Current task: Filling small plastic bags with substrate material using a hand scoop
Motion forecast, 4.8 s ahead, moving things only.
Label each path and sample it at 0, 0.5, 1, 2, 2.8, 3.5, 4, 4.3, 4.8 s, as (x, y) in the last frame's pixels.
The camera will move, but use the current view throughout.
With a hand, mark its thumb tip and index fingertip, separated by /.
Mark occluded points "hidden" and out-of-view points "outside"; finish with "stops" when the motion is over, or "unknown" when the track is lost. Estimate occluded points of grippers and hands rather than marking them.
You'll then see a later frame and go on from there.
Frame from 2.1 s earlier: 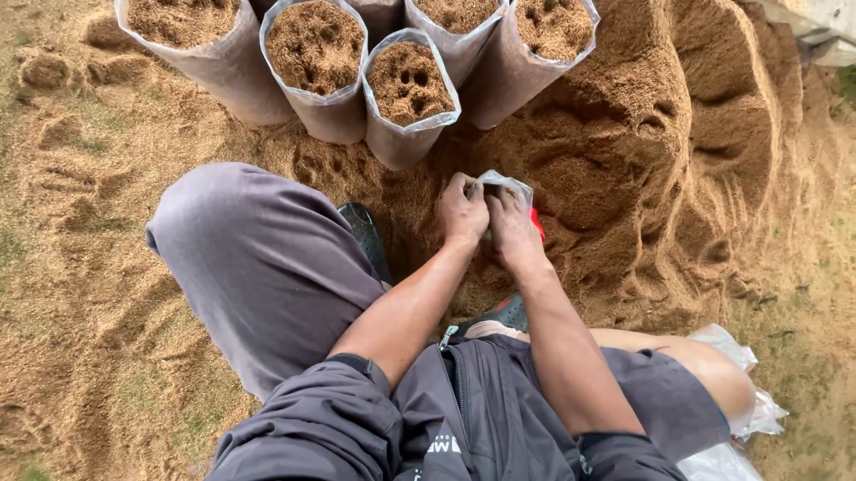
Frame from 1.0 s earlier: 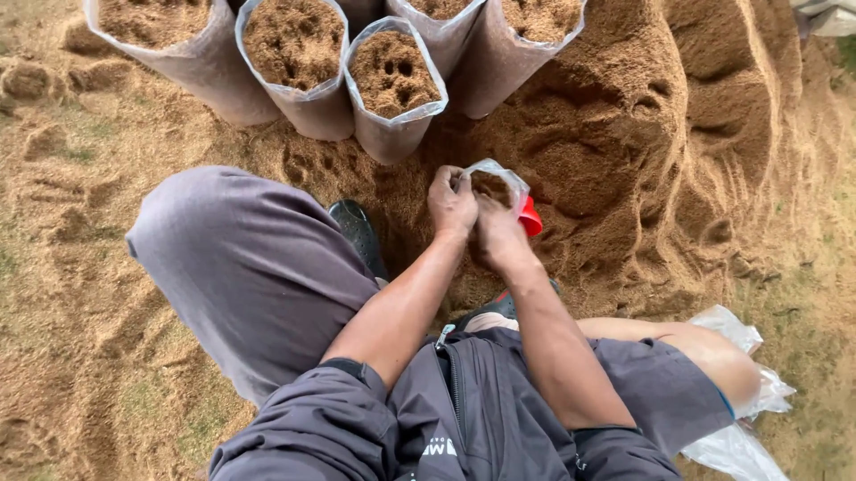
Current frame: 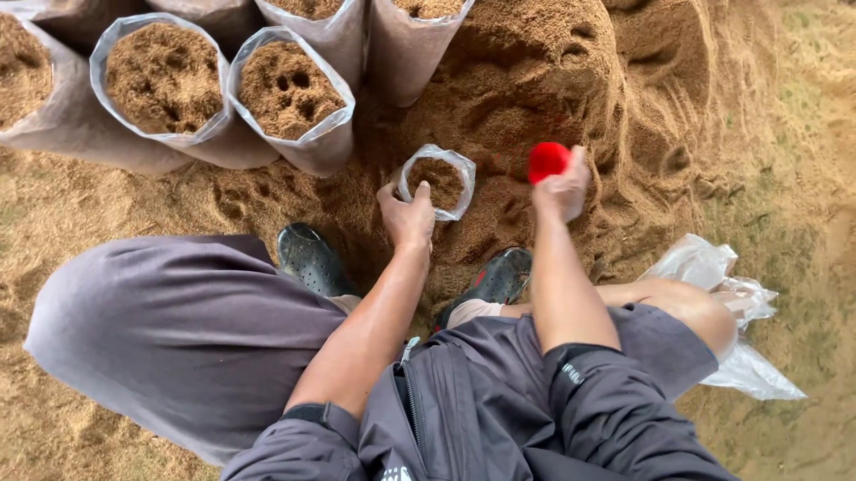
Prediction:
small clear plastic bag of substrate: (436, 183) (446, 175) (449, 173) (446, 181) (440, 184) (436, 176) (433, 163) stops
red plastic funnel scoop: (547, 163) (577, 165) (547, 165) (520, 157) stops
left hand: (423, 184)/(395, 185) (429, 180)/(401, 187) (435, 177)/(419, 190) (422, 182)/(410, 188) (413, 177)/(411, 163) (406, 174)/(408, 165) (411, 160)/(395, 148) (400, 176)/(394, 176) (401, 167)/(395, 167)
right hand: (568, 149)/(561, 152) (561, 169)/(587, 161) (547, 168)/(554, 160) (510, 168)/(539, 140) (429, 242)/(421, 184) (435, 208)/(429, 195) (434, 195)/(416, 173) (425, 190)/(407, 174) (428, 193)/(421, 193)

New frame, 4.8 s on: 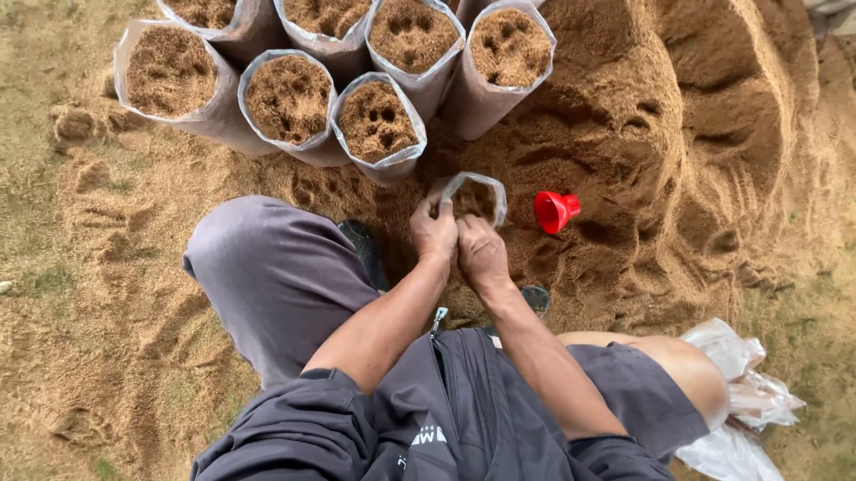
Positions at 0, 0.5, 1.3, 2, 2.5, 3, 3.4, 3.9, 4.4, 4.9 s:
small clear plastic bag of substrate: (475, 200) (458, 196) (458, 206) (456, 202) (460, 205) (456, 211) (461, 213) (456, 201) (462, 209) (464, 211)
red plastic funnel scoop: (555, 211) (555, 211) (555, 211) (555, 211) (555, 211) (555, 211) (555, 211) (555, 211) (555, 211) (536, 200)
left hand: (448, 200)/(444, 197) (436, 200)/(425, 204) (427, 195)/(429, 200) (426, 200)/(422, 199) (443, 211)/(423, 207) (425, 217)/(424, 220) (430, 215)/(427, 215) (437, 215)/(422, 212) (431, 212)/(424, 211) (439, 213)/(425, 212)
right hand: (465, 226)/(460, 224) (451, 220)/(439, 204) (459, 236)/(456, 236) (457, 237)/(449, 214) (452, 233)/(448, 226) (450, 239)/(442, 216) (460, 243)/(454, 231) (463, 231)/(459, 231) (453, 251)/(453, 220) (535, 216)/(533, 210)

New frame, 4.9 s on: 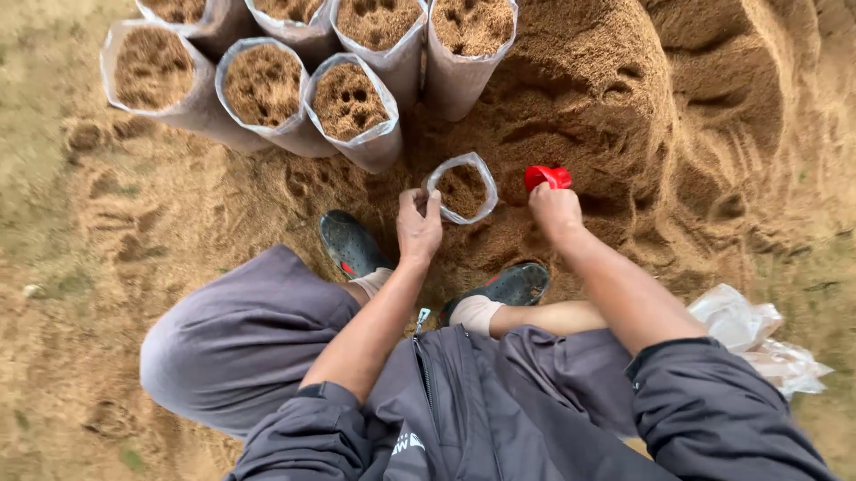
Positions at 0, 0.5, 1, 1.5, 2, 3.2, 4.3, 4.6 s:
small clear plastic bag of substrate: (461, 188) (471, 184) (467, 188) (476, 189) (474, 187) (474, 200) (476, 187) (480, 188)
red plastic funnel scoop: (546, 179) (534, 190) (559, 174) (553, 168) (487, 211) (553, 178) stops
left hand: (435, 191)/(424, 193) (441, 194)/(432, 194) (443, 198)/(429, 196) (444, 187)/(438, 185) (428, 176)/(438, 177) (449, 181)/(448, 178) (443, 187)/(438, 184) (444, 190)/(441, 188)
right hand: (546, 196)/(544, 190) (539, 193)/(543, 186) (561, 183)/(563, 183) (554, 187)/(549, 190) (501, 215)/(500, 214) (500, 205)/(496, 190) (476, 212)/(474, 215) (468, 211)/(466, 206)

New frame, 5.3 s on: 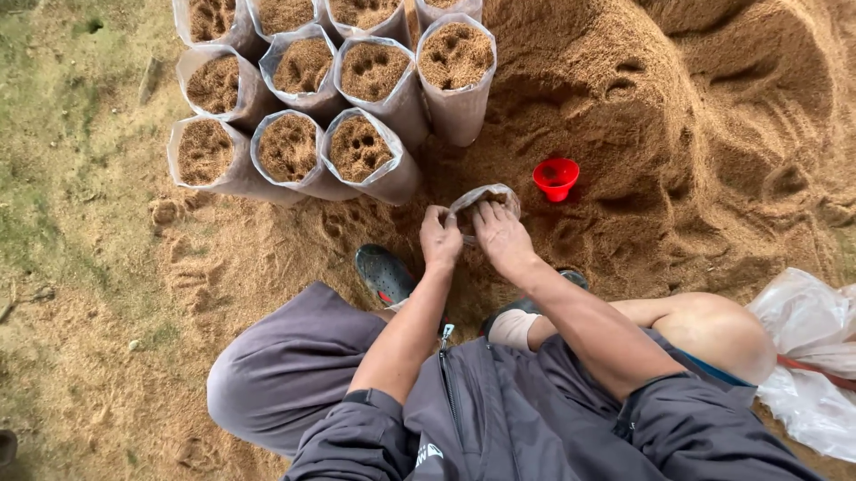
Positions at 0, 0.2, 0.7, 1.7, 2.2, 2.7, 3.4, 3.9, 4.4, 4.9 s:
red plastic funnel scoop: (555, 178) (555, 178) (555, 178) (555, 178) (555, 178) (555, 178) (555, 178) (547, 170) (548, 141) (554, 146)
left hand: (447, 215)/(448, 214) (449, 214)/(444, 218) (460, 211)/(448, 213) (462, 217)/(452, 214) (441, 216)/(443, 216) (454, 217)/(450, 219) (456, 223)/(438, 206) (462, 224)/(443, 215) (464, 233)/(437, 221) (452, 232)/(440, 232)
right hand: (484, 227)/(477, 215) (487, 224)/(485, 228) (481, 229)/(478, 224) (481, 235)/(478, 235) (488, 240)/(481, 210) (478, 235)/(470, 217) (486, 224)/(479, 211) (549, 193)/(549, 185) (564, 147)/(570, 145) (564, 165)/(563, 164)

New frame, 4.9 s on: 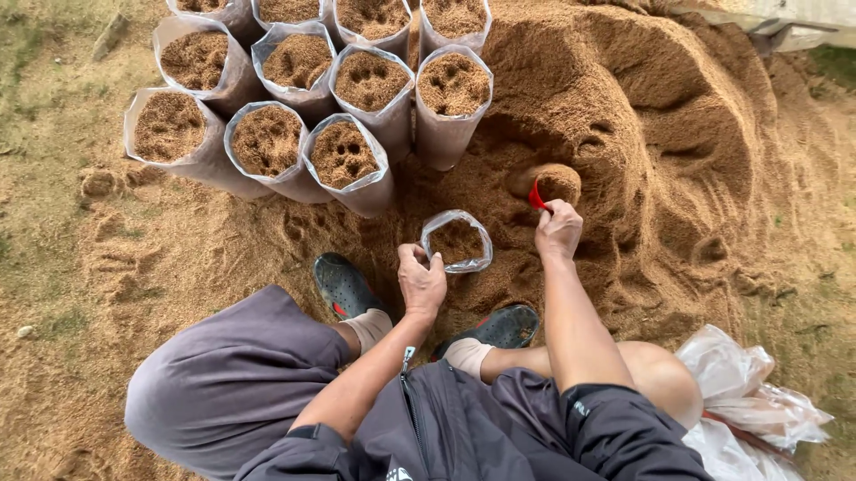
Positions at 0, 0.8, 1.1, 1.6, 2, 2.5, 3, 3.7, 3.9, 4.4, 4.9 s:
red plastic funnel scoop: (544, 191) (446, 287) (439, 276) (477, 240) (498, 233) (495, 305) stops
left hand: (433, 254)/(421, 252) (427, 244)/(427, 245) (428, 242)/(429, 243) (429, 243)/(421, 242) (444, 252)/(431, 252) (445, 244)/(427, 239) (433, 241)/(437, 238) (448, 233)/(426, 220) (440, 244)/(439, 244) (442, 249)/(431, 251) (433, 242)/(428, 243)
right hand: (543, 208)/(543, 207) (478, 291)/(474, 287) (470, 263)/(466, 260) (513, 216)/(504, 218) (517, 221)/(528, 217) (485, 247)/(496, 226) (464, 274)/(458, 251) (460, 263)/(462, 249) (475, 262)/(474, 265) (466, 265)/(466, 258) (457, 268)/(454, 257)

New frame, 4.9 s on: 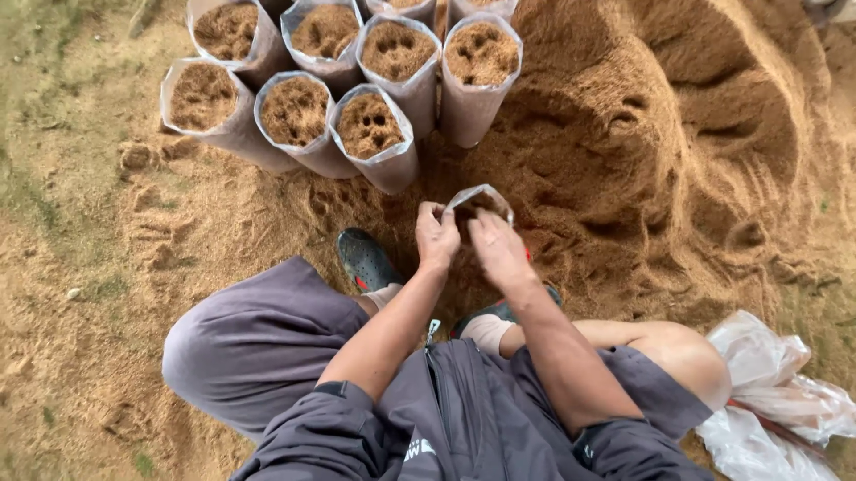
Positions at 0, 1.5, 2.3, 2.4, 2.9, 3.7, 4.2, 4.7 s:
small clear plastic bag of substrate: (477, 210) (472, 206) (481, 205) (478, 208) (484, 208) (492, 209) (493, 207) (498, 207)
red plastic funnel scoop: (527, 254) (527, 254) (527, 254) (527, 254) (511, 242) (675, 189) (622, 185) (627, 167)
left hand: (450, 213)/(445, 214) (492, 220)/(491, 218) (487, 215)/(486, 214) (482, 210)/(482, 212) (494, 256)/(482, 237) (474, 222)/(466, 210) (469, 221)/(471, 200) (478, 218)/(475, 191)
right hand: (474, 236)/(472, 226) (502, 207)/(499, 205) (510, 203)/(506, 200) (510, 201)/(506, 198) (512, 259)/(514, 220) (636, 210)/(666, 203) (601, 194)/(613, 192) (575, 182)/(578, 165)

